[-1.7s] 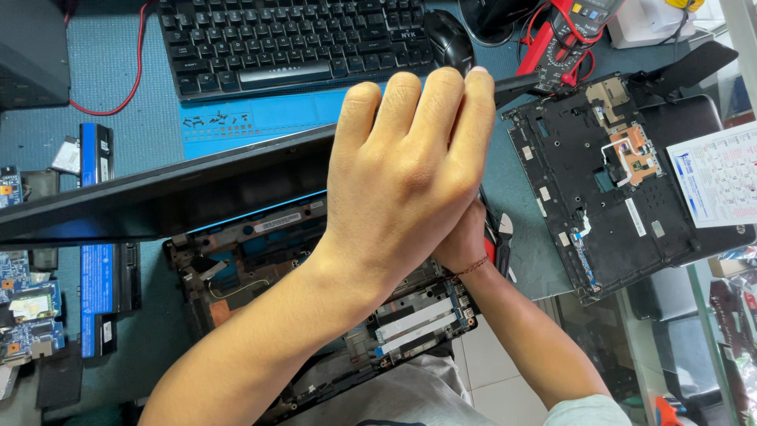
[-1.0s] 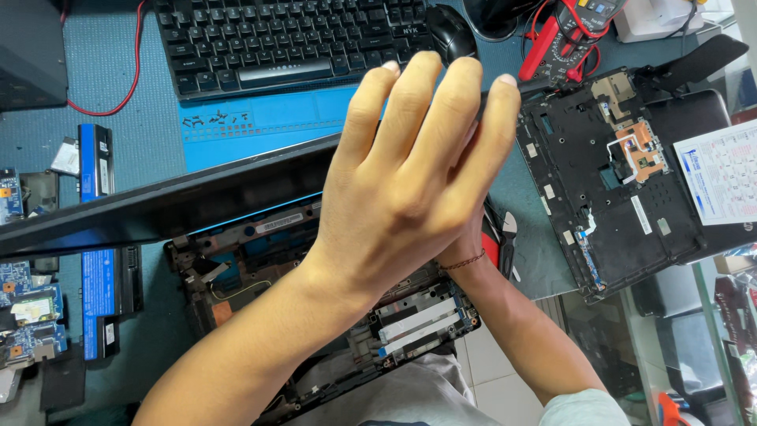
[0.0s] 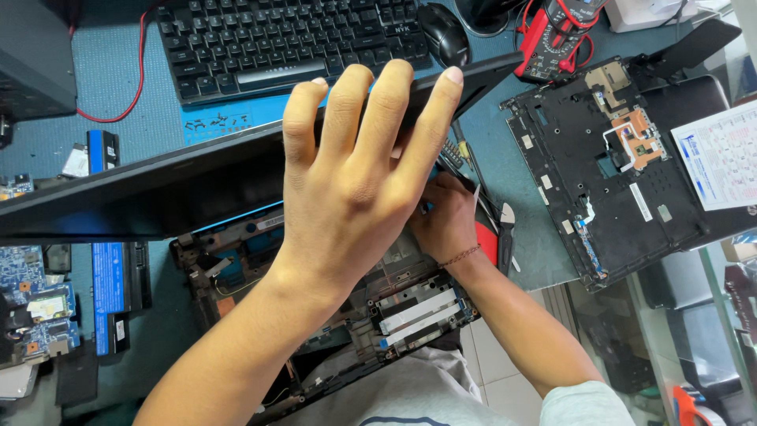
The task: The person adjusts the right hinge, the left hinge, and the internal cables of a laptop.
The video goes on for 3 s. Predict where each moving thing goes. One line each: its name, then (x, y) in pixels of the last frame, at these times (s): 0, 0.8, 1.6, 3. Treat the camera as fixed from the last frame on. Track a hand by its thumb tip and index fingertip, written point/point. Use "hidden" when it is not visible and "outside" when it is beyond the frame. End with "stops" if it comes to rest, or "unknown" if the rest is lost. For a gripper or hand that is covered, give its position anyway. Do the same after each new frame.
open black laptop with exposed chassis: (310, 228) (312, 225) (325, 208) (322, 204)
left hand: (415, 96)/(449, 75) (425, 100)/(449, 74) (339, 10)/outside unknown
right hand: (419, 205)/(417, 205) (415, 205)/(406, 204) (422, 184)/(424, 174) (407, 171)/(402, 165)

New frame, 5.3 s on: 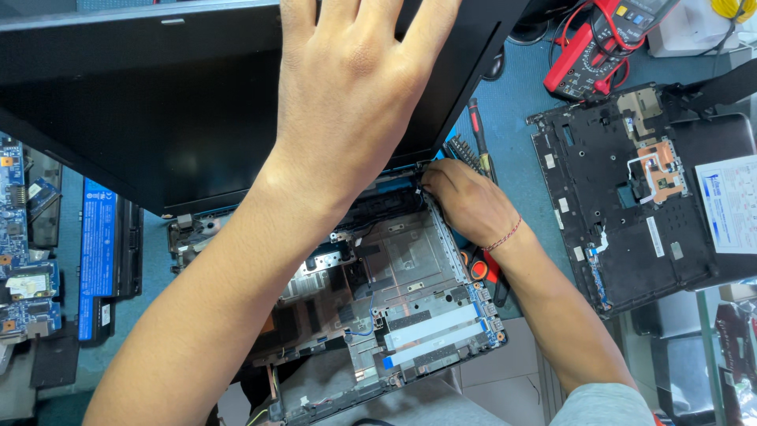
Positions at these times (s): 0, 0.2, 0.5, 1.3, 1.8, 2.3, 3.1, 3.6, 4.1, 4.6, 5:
open black laptop with exposed chassis: (331, 207) (331, 207) (331, 208) (328, 209) (321, 213) (317, 215) (318, 216) (312, 222) (303, 228) (308, 230) (315, 227)
thin black internal cable: hidden hidden hidden hidden hidden (446, 210) (427, 203) (412, 230) (397, 259) stops
right hand: (428, 187)/(426, 179) (431, 187)/(423, 182) (439, 172)/(438, 170) (437, 188)/(427, 187) (452, 193)/(439, 180) (421, 199)/(429, 163) (433, 191)/(452, 174) (430, 170)/(467, 189) (432, 243)/(422, 237) (428, 247)/(416, 218) (429, 171)/(432, 183)

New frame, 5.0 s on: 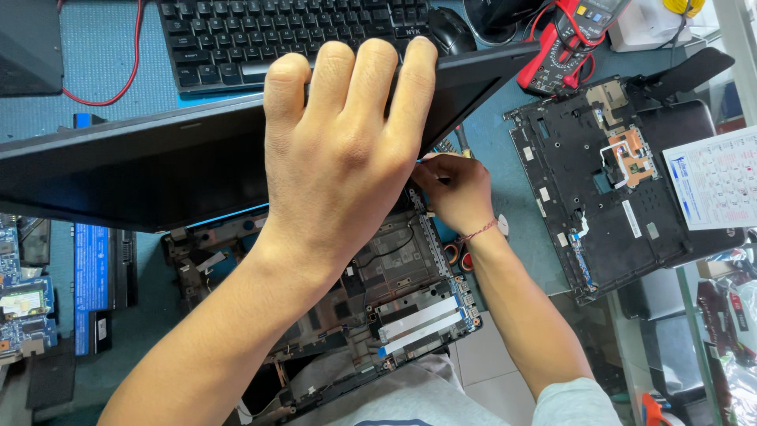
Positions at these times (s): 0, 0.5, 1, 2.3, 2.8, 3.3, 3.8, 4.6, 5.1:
left hand: (386, 51)/(409, 50) (381, 54)/(405, 52) (374, 47)/(398, 72) (358, 56)/(397, 94) (369, 42)/(367, 49) (363, 75)/(395, 86) (388, 103)/(415, 111) (360, 67)/(398, 60) (129, 234)/(104, 193)
right hand: (416, 168)/(419, 179) (423, 161)/(417, 185) (421, 173)/(410, 179) (411, 187)/(423, 166) (415, 185)/(416, 161) (413, 185)/(415, 161) (409, 188)/(407, 165) (410, 186)/(417, 156) (409, 181)/(419, 154)

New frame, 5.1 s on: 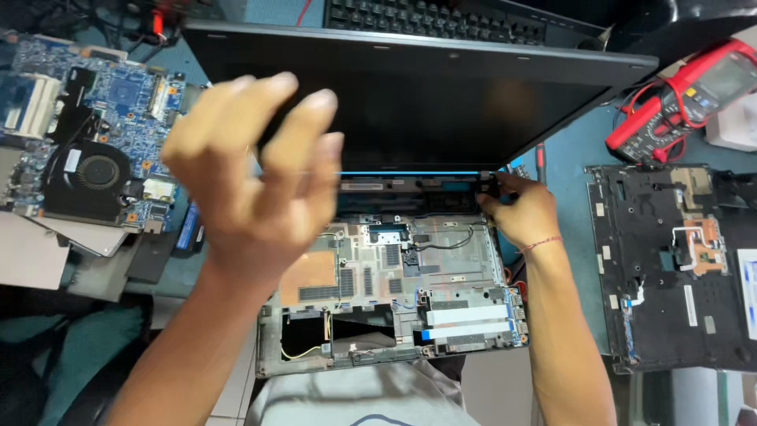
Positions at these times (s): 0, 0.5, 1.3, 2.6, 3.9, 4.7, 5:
open black laptop with exposed chassis: (388, 213) (376, 209) (377, 210) (375, 203) stops
left hand: (329, 138)/(324, 101) (266, 193)/(251, 196) (259, 213)/(266, 194) (269, 215)/(271, 209) (269, 215)/(270, 212) (284, 239)/(273, 211) (269, 231)/(270, 201)
right hand: (481, 197)/(495, 176) (477, 199)/(495, 176) (471, 201)/(489, 179) (475, 198)/(493, 179) (481, 198)/(495, 179) (483, 203)/(482, 199) (479, 205)/(477, 200)

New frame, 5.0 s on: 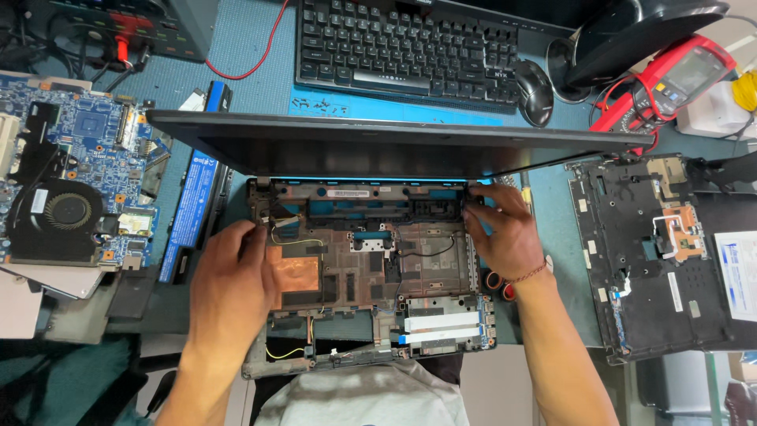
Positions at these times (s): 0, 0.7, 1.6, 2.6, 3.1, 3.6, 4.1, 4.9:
left hand: (260, 255)/(259, 224) (259, 234)/(257, 223) (256, 233)/(259, 233) (253, 229)/(257, 184) (255, 233)/(257, 186) (255, 234)/(257, 190) (258, 241)/(255, 231) (258, 241)/(251, 239)
right hand: (468, 213)/(466, 208) (467, 207)/(472, 196) (459, 203)/(480, 201) (464, 209)/(497, 189) (460, 212)/(494, 184) (462, 212)/(492, 185) (469, 211)/(492, 187) (481, 197)/(498, 176)

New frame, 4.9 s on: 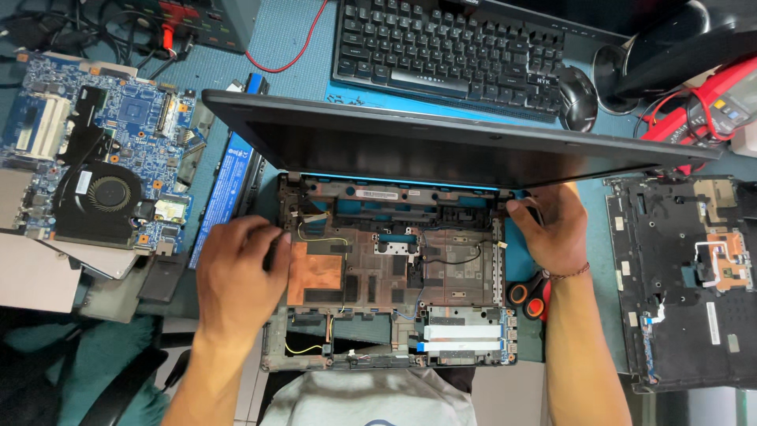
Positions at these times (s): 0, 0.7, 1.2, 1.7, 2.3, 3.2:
open black laptop with exposed chassis: (395, 221) (386, 226) (385, 226) (361, 235) (363, 227) (400, 219)
left hand: (287, 236)/(281, 234) (293, 241)/(283, 228) (290, 250)/(291, 234) (296, 261)/(292, 236) (293, 263)/(293, 235) (302, 253)/(290, 228)
right hand: (513, 207)/(533, 186) (599, 200)/(640, 174) (335, 181)/(345, 120) (302, 109)/(303, 97) (298, 87)/(303, 72) (548, 202)/(557, 189)

